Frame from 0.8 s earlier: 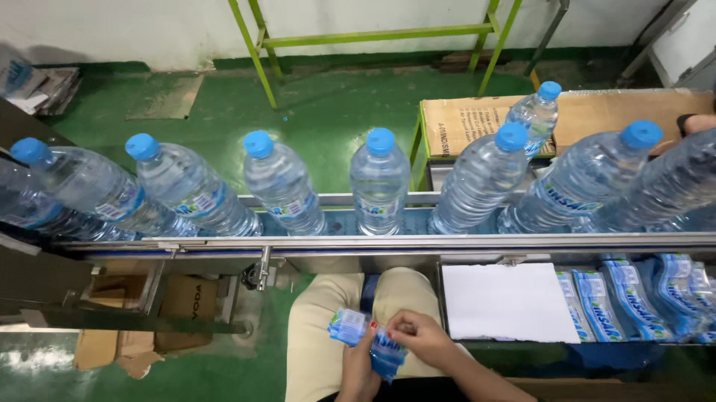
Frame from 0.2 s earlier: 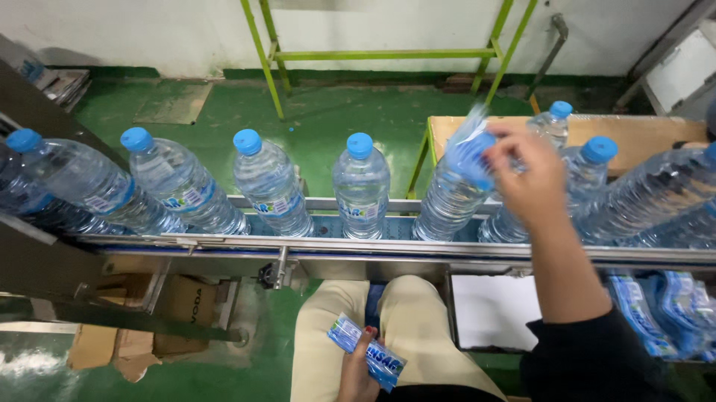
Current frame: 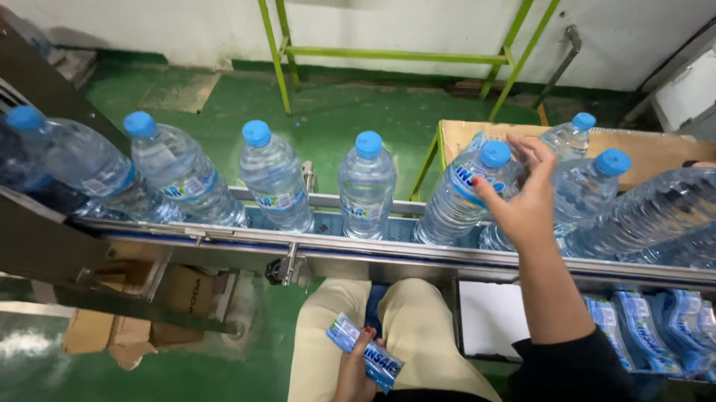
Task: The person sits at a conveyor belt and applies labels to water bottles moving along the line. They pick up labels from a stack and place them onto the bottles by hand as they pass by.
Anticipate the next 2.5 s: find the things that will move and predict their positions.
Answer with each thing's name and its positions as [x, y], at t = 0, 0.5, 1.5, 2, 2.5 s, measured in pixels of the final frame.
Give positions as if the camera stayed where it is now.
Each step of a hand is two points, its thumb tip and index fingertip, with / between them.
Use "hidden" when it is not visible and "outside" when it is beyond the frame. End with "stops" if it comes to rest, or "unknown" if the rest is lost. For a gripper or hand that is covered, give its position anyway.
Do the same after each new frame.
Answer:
stack of blue bottle labels: [365, 351] [365, 352] [373, 345] [380, 343] [365, 354]
blue plastic sleeve label: [470, 176] [414, 209] [457, 225] stops
left hand: [370, 330]/[371, 330] [368, 335]/[367, 329] [384, 326]/[377, 325] [389, 326]/[384, 324] [372, 336]/[368, 329]
right hand: [474, 183]/[515, 143] [415, 212]/[488, 171] [404, 342]/[403, 339] [414, 334]/[411, 329] unknown

